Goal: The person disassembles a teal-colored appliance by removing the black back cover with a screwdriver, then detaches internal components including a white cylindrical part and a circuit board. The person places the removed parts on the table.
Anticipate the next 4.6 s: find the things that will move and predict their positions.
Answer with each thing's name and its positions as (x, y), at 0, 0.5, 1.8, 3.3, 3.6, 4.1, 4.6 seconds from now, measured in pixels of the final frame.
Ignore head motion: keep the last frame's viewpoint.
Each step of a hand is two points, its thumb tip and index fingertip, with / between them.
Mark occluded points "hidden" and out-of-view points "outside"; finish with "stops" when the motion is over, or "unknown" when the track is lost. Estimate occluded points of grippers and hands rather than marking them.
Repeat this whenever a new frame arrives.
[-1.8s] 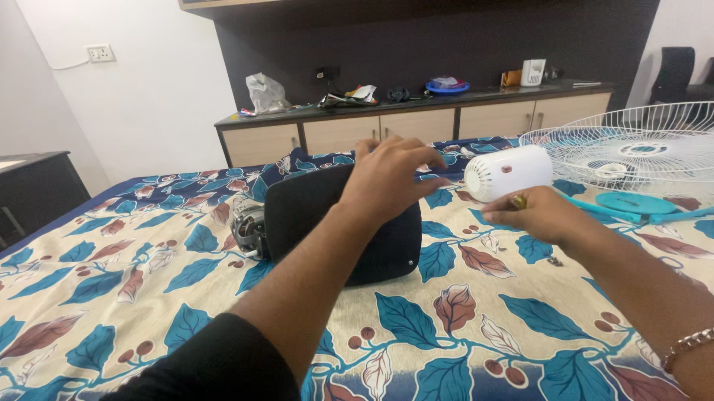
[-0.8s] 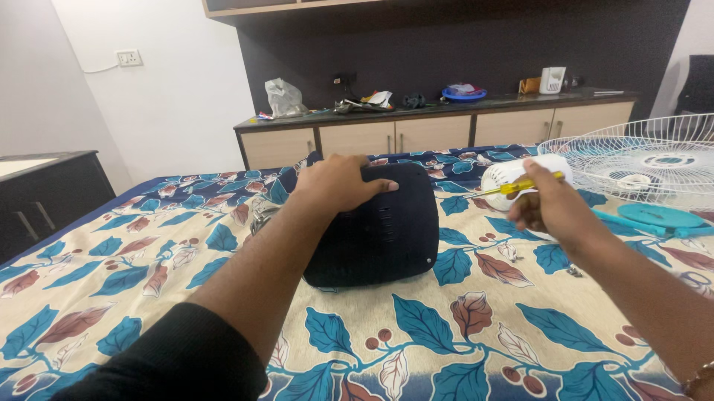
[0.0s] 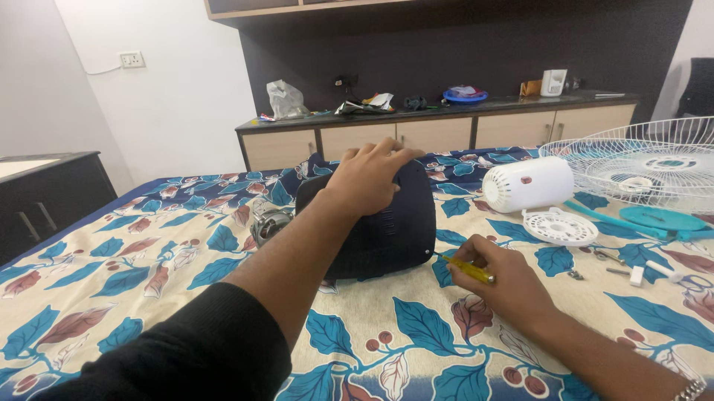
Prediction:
yellow screwdriver: (465, 267) (466, 267) (450, 262) (445, 252) (453, 258) (451, 237) (443, 235)
left hand: (397, 192)/(421, 152) (420, 242)/(441, 217) (380, 188)/(346, 181) (377, 189)/(342, 182) stops
right hand: (449, 274)/(461, 262) (448, 270)/(460, 262) (456, 256)/(437, 261) (447, 256)/(452, 253) (442, 275)/(454, 254) (430, 258)/(438, 251) (432, 254)/(439, 250)

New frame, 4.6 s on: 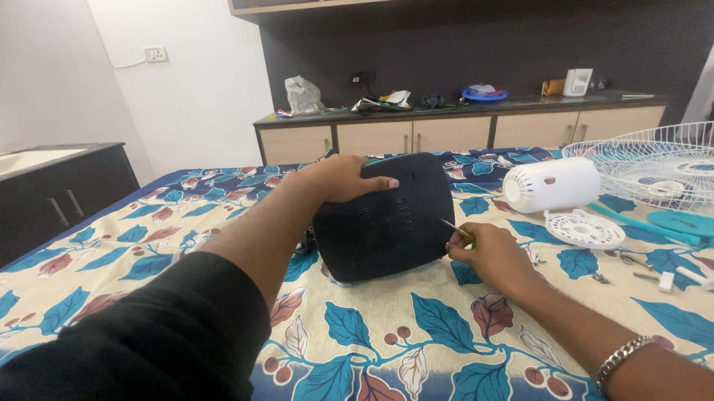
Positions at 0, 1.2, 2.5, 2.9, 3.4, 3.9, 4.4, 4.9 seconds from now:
black vented plastic cover: (384, 217) (387, 218) (387, 216) (388, 216) (386, 213) (392, 215) (395, 227) (427, 218)
yellow screwdriver: (463, 233) (461, 243) (554, 234) (533, 196) (472, 216) (476, 224) (480, 227) (496, 228)
left hand: (395, 186)/(361, 175) (398, 187)/(365, 174) (397, 187)/(369, 167) (347, 159)/(321, 145) (329, 229)/(313, 234) (332, 234)/(321, 241) (360, 240)/(330, 248) (362, 247)/(332, 244)
right hand: (451, 251)/(458, 248) (452, 261)/(458, 250) (545, 257)/(549, 257) (502, 215)/(505, 214) (438, 219)/(455, 225) (441, 226)/(461, 231) (444, 233)/(455, 239) (505, 191)/(480, 207)

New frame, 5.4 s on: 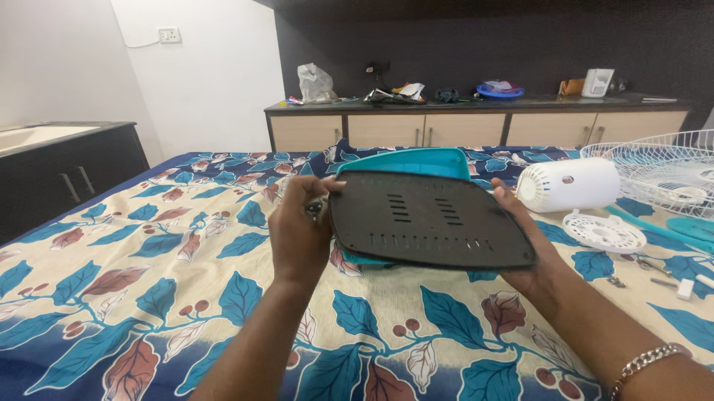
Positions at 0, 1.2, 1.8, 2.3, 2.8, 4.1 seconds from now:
black vented plastic cover: (426, 219) (275, 278) (460, 302) (462, 320) stops
yellow screwdriver: hidden hidden (562, 235) (555, 252) (536, 249) (498, 250)
left hand: (337, 202)/(322, 191) (184, 259)/(193, 246) (376, 267)/(385, 263) (366, 300)/(381, 295) (353, 283)/(358, 272) (354, 285)/(357, 274)
right hand: (505, 195)/(493, 188) (502, 197)/(500, 208) (554, 257)/(539, 245) (555, 268)/(555, 265) (562, 271)/(558, 263) (514, 277)/(512, 277)

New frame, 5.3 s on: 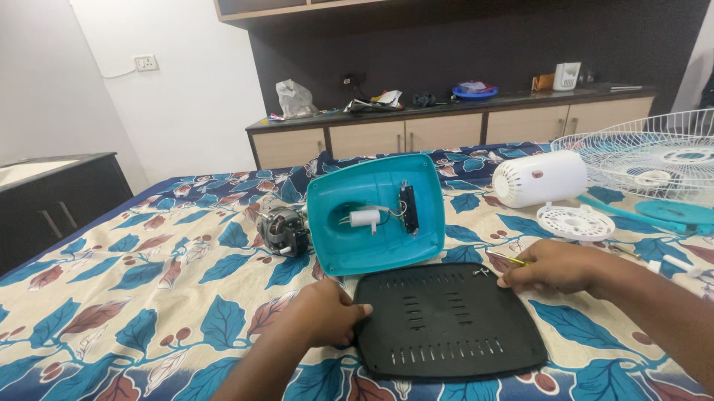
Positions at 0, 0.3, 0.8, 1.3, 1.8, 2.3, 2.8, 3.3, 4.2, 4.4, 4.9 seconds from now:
black vented plastic cover: (444, 319) (433, 311) (291, 329) (116, 343) (79, 341) (90, 336) stops
yellow screwdriver: (511, 261) (515, 258) (405, 268) (270, 294) (232, 312) (285, 266) (433, 189) (459, 188) (450, 202) (446, 205) (464, 211)
bunch of small silver screws: (482, 272) (476, 263) (369, 274) (220, 285) (173, 297) (163, 302) stops
left hand: (366, 312)/(347, 325) (354, 308)/(344, 299) (202, 316)/(208, 318) (61, 335)/(64, 328) (39, 327)/(34, 320) (128, 278)/(125, 268) (363, 198)/(355, 171) (405, 201)/(405, 176) (400, 197)/(404, 180) (399, 196)/(404, 180) (402, 196)/(401, 175)
right hand: (503, 283)/(518, 290) (499, 276)/(505, 279) (388, 290)/(388, 288) (223, 302)/(229, 303) (181, 308)/(184, 317) (272, 270)/(259, 253) (437, 191)/(429, 187) (454, 193)/(460, 175) (443, 203)/(444, 192) (436, 209)/(435, 191) (466, 192)/(457, 199)

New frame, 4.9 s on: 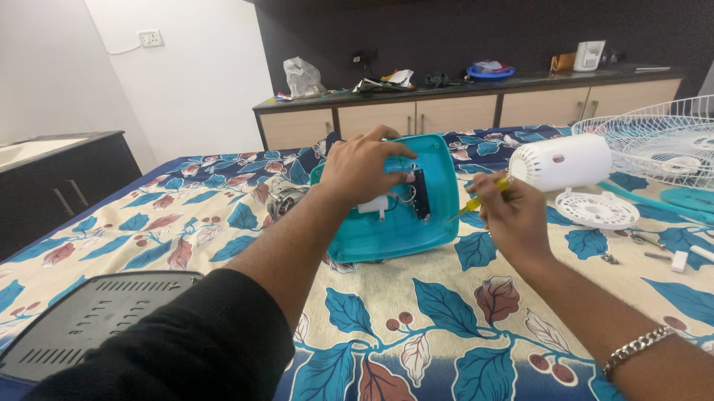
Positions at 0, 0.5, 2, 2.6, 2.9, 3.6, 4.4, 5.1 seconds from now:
yellow screwdriver: (477, 200) (466, 224) (460, 228) (458, 225) (453, 225) (448, 238) (447, 241) (445, 235)
left hand: (412, 184)/(412, 162) (382, 202)/(371, 161) (432, 234)/(421, 218) (405, 136)/(382, 150) (402, 140)/(380, 155) (401, 142)/(381, 153) stops
right hand: (480, 180)/(470, 188) (451, 224)/(463, 221) (436, 230)/(449, 227) (445, 231)/(453, 217) (449, 233)/(448, 218) (432, 259)/(433, 231) (433, 260)/(429, 237) (433, 252)/(423, 224)

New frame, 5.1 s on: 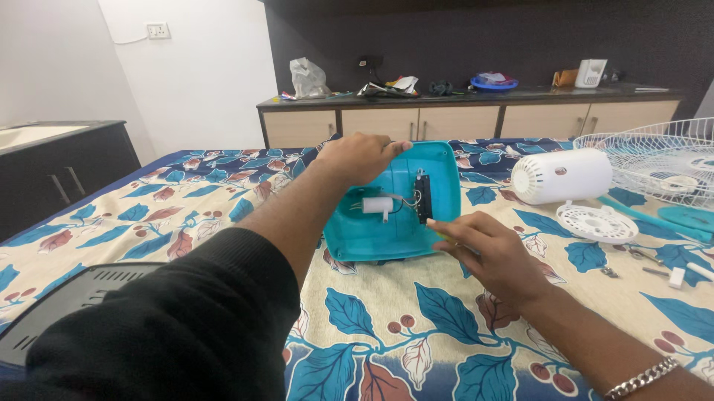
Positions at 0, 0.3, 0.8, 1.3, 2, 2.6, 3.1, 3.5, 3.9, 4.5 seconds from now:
yellow screwdriver: (452, 239) (454, 243) (457, 250) (451, 240) (442, 227) (447, 232) (445, 238) (466, 265) (469, 247) (456, 252)
left hand: (409, 145)/(386, 151) (407, 146)/(385, 153) (407, 146)/(385, 154) (407, 147)/(383, 154) (405, 146)/(383, 153) (407, 145)/(386, 152) (418, 194)/(412, 177) (413, 240)/(408, 229) (428, 232)/(420, 232) (428, 234)/(424, 232)
right hand: (439, 256)/(430, 227) (439, 254)/(424, 234) (442, 256)/(430, 238) (444, 257)/(425, 238) (461, 247)/(439, 224) (456, 243)/(441, 230) (454, 236)/(453, 212) (480, 279)/(486, 283) (480, 243)/(493, 270) (471, 250)/(471, 271)

